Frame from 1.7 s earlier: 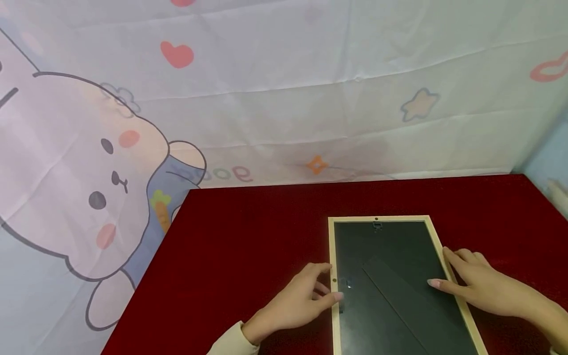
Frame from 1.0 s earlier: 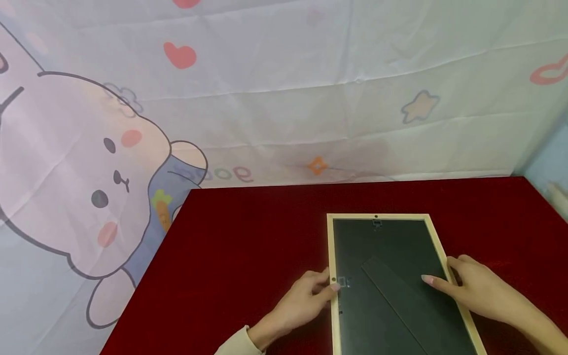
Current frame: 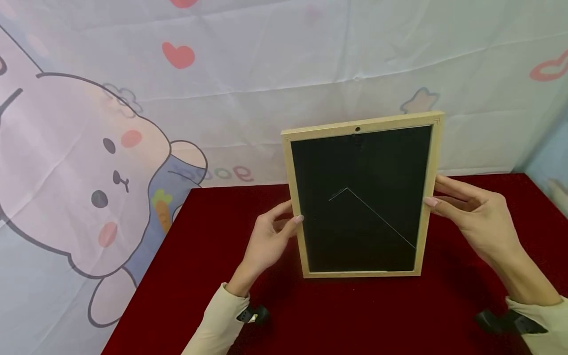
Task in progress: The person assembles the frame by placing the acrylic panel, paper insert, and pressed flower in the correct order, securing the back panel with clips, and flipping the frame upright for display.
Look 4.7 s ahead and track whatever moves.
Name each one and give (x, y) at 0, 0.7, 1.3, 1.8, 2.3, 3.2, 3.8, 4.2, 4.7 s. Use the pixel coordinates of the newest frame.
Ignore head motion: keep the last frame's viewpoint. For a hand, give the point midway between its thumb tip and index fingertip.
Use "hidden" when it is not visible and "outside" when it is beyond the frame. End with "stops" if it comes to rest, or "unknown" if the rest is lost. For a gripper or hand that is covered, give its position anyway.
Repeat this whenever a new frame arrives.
light wooden picture frame: (362, 205) (352, 199) (353, 201) (353, 200) (356, 203) (368, 206) (368, 203) (368, 203) (364, 197)
left hand: (300, 207) (292, 204) (294, 206) (294, 206) (295, 212) (300, 220) (297, 226) (297, 230) (298, 238)
right hand: (421, 188) (419, 184) (371, 222) (372, 220) (364, 236) (367, 254) (464, 189) (485, 179) (461, 143)

